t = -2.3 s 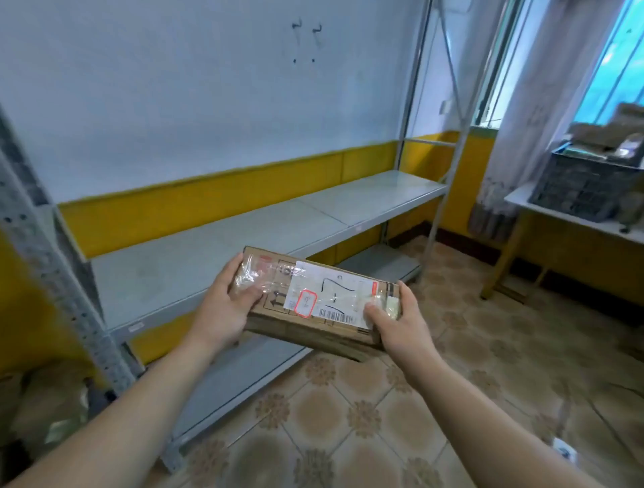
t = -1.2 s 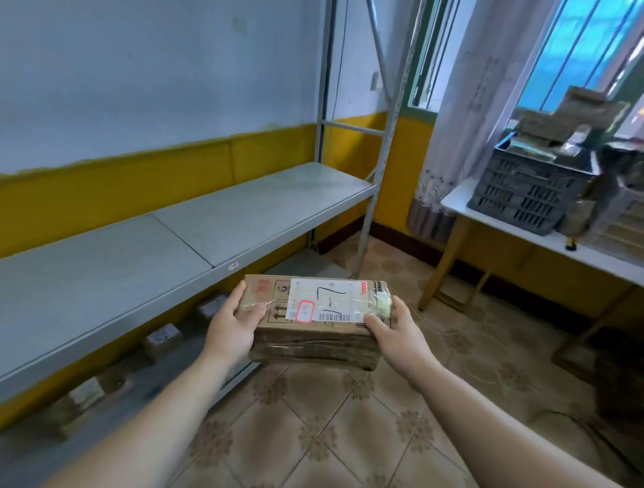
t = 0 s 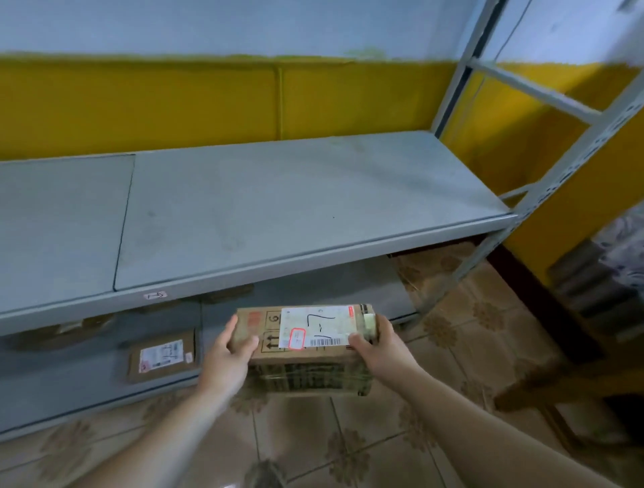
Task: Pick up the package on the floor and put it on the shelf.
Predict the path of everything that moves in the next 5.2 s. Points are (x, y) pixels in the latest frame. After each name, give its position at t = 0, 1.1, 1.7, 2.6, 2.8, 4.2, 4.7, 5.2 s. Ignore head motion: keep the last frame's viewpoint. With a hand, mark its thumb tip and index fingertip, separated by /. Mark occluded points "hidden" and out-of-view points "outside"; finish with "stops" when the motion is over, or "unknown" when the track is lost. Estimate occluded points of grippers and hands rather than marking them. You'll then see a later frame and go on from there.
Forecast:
brown carton with arrows and white 1-7 label: (304, 345) (254, 327) (251, 329) (249, 328) (249, 328) (249, 328) hidden hidden
left hand: (254, 335)/(234, 312) (219, 323)/(204, 314) (253, 318)/(238, 299) (250, 329)/(234, 302) (249, 332)/(233, 304) unknown
right hand: (351, 331)/(363, 316) (272, 312)/(276, 298) (288, 330)/(293, 311) (288, 331)/(293, 312) (292, 327)/(299, 309) unknown

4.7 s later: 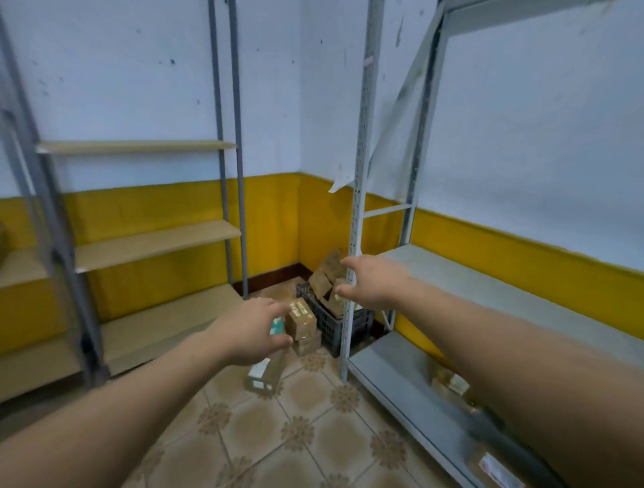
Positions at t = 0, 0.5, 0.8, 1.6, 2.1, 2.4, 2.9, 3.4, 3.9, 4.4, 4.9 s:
teal box with airplane print: (276, 326) (276, 326) (276, 326) (276, 326) (276, 326) (276, 326) (267, 326) (264, 319) (265, 248) (271, 214) (280, 204)
left hand: (296, 336)/(293, 302) (269, 302)/(262, 286) (254, 294)/(247, 284) (258, 262)/(256, 259) (266, 274)/(265, 274) (263, 301)/(260, 301) (264, 318)/(253, 312) (259, 310)/(254, 305) (254, 243)/(252, 231) (252, 203)/(256, 197) (256, 194)/(262, 188)
right hand: (333, 286)/(342, 261) (301, 280)/(306, 270) (285, 277)/(290, 269) (284, 253)/(292, 250) (287, 266)/(294, 265) (288, 293)/(295, 293) (280, 308)/(285, 308) (268, 312)/(272, 308) (264, 244)/(272, 239) (269, 203)/(282, 197) (265, 184)/(290, 190)

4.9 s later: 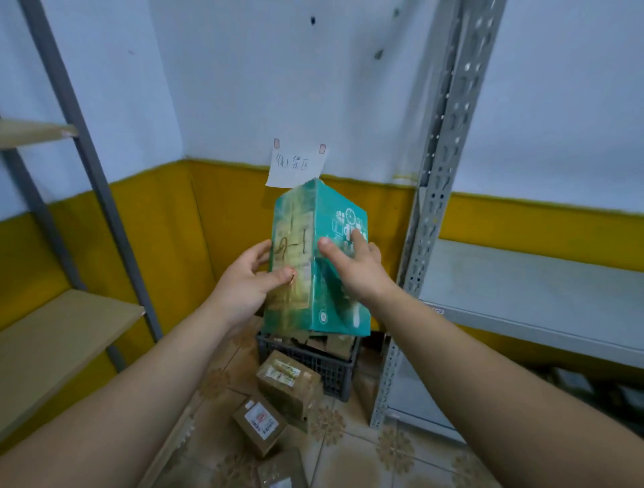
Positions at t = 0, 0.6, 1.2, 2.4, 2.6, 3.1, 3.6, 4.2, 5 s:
teal box with airplane print: (317, 260) (348, 296) outside outside outside (594, 414) (518, 415) (510, 414) (510, 414)
left hand: (297, 268)/(274, 238) (316, 326)/(318, 263) outside outside outside (587, 404)/(555, 371) (511, 407)/(495, 385) (534, 417)/(518, 389) (529, 385)/(511, 369)
right hand: (318, 236)/(353, 227) (365, 275)/(375, 268) outside outside outside outside (564, 419)/(561, 417) (557, 442)/(570, 429) (557, 442)/(572, 429)

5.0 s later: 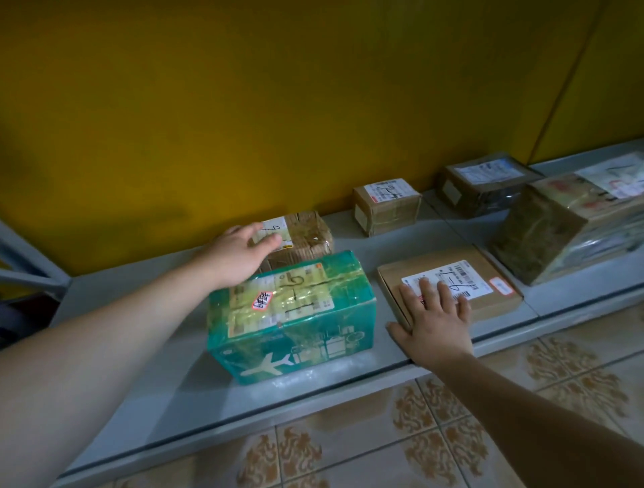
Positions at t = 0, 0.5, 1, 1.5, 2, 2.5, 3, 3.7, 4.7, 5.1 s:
teal box with airplane print: (292, 317) (292, 317) (292, 317) (305, 322) (294, 313) (296, 308) (310, 318) stops
left hand: (281, 232)/(263, 221) (277, 261)/(271, 229) (280, 251)/(272, 223) (310, 268)/(302, 258) (326, 345)/(320, 266) (316, 317)/(319, 252) (317, 288)/(304, 205) unknown
right hand: (388, 316)/(404, 275) (391, 313)/(406, 276) (391, 313)/(406, 277) (390, 318)/(405, 277) (389, 313)/(403, 275) (386, 316)/(402, 276) (457, 256)/(467, 204) unknown

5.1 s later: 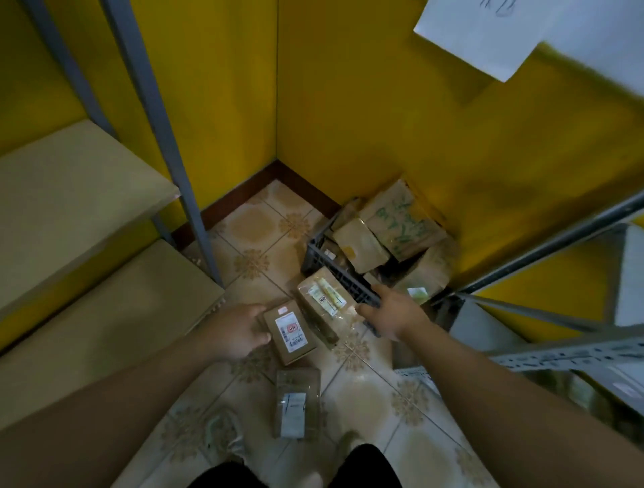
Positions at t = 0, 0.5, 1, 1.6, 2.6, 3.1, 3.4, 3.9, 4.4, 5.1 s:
taped brown box with yellowish label: (328, 303) (328, 303) (323, 314) (328, 278) outside hidden hidden hidden hidden hidden
left hand: (272, 334)/(271, 309) (303, 299)/(294, 294) (317, 294)/(308, 287) (306, 254)/(295, 237) (638, 460)/outside unknown
right hand: (355, 303)/(371, 289) (353, 294)/(365, 290) (346, 312)/(355, 314) (357, 275)/(389, 271) unknown

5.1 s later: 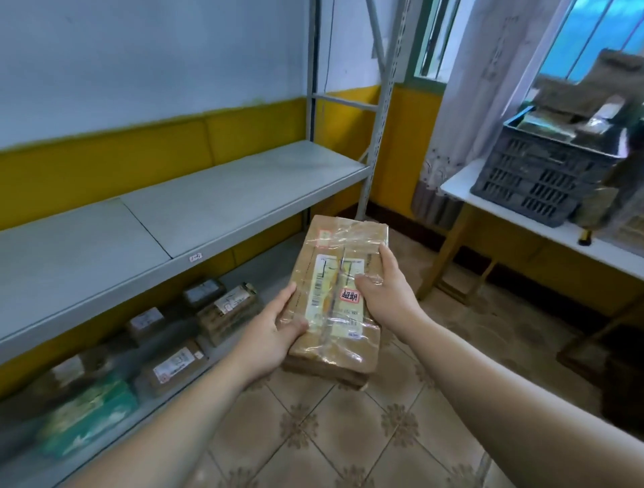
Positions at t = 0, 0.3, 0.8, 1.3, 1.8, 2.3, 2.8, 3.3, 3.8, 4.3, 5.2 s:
taped brown box with yellowish label: (337, 299) (310, 292) (296, 262) (309, 243) (295, 275) (287, 282) (273, 274) (267, 267) (259, 264) (260, 263) (284, 221)
left hand: (308, 313)/(293, 274) (287, 296)/(274, 272) (279, 265)/(266, 251) (301, 248)/(287, 242) (289, 280)/(278, 274) (269, 279)/(260, 272) (256, 288)/(239, 281) (256, 288)/(239, 281) (256, 288)/(239, 281) (256, 288)/(240, 281) (244, 300)/(214, 296)

